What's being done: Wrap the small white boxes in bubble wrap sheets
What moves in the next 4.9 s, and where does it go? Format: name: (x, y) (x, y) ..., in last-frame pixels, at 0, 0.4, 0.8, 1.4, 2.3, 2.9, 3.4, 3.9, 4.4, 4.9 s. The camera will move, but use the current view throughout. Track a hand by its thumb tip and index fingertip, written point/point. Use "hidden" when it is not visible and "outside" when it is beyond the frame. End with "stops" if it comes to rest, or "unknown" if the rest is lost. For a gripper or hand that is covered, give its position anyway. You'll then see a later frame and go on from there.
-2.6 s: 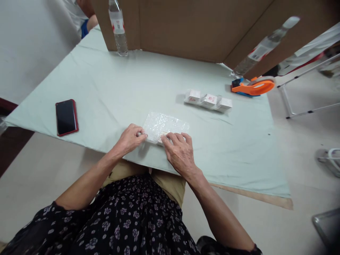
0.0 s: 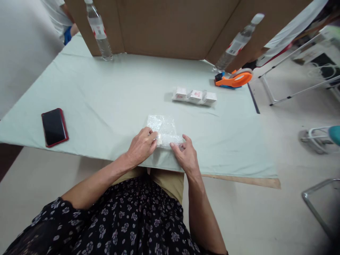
clear bubble wrap sheet: (165, 132) (162, 130) (159, 128) (157, 128) (158, 130) (159, 130) (159, 130) (161, 137) (156, 138) (158, 135)
left hand: (153, 140)/(156, 138) (154, 139)/(155, 139) (155, 140)/(156, 140) (155, 141)/(158, 135) (157, 141)/(162, 129) (157, 140)/(160, 137) (157, 140)/(161, 138) (156, 140)/(159, 139) (154, 140)/(154, 128) (155, 133)/(156, 130)
right hand: (171, 142)/(181, 135) (166, 138)/(171, 134) (163, 134)/(165, 137) (160, 140)/(154, 138) (163, 126)/(159, 129) (165, 120)/(166, 117) (156, 120)/(161, 121) (158, 127)/(160, 128) (159, 140)/(156, 138) (159, 138)/(158, 131)

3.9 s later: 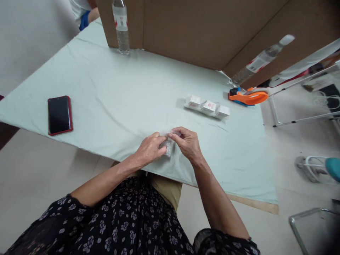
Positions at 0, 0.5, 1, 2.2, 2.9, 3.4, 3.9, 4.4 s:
clear bubble wrap sheet: (169, 144) (163, 144) (166, 141) (166, 139) (163, 141) stops
left hand: (163, 146)/(166, 145) (161, 146)/(162, 133) (164, 140)/(165, 135) (166, 140)/(168, 127) (162, 148)/(166, 133) stops
right hand: (168, 133)/(169, 134) (167, 147)/(164, 145) (167, 145)/(167, 137) (171, 130)/(168, 133) (168, 138)/(164, 136) (170, 133)/(167, 133) (169, 132)/(166, 136) (167, 135)/(164, 137)

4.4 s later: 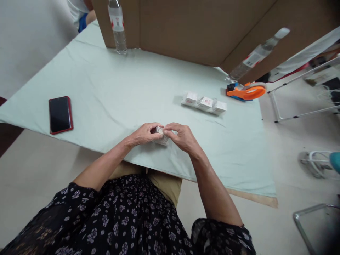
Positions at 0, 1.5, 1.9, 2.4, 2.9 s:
clear bubble wrap sheet: (162, 137) (162, 130) (162, 129) (162, 121) (163, 119)
small white box: (162, 138) (162, 132) (162, 132) (163, 123) (162, 123)
left hand: (163, 136)/(165, 131) (162, 129)/(160, 116) (162, 130)/(162, 115) (161, 128)/(163, 107) (166, 126)/(166, 105)
right hand: (165, 131)/(161, 133) (164, 124)/(164, 123) (164, 117)/(164, 121) (167, 106)/(166, 111) (168, 105)/(166, 109)

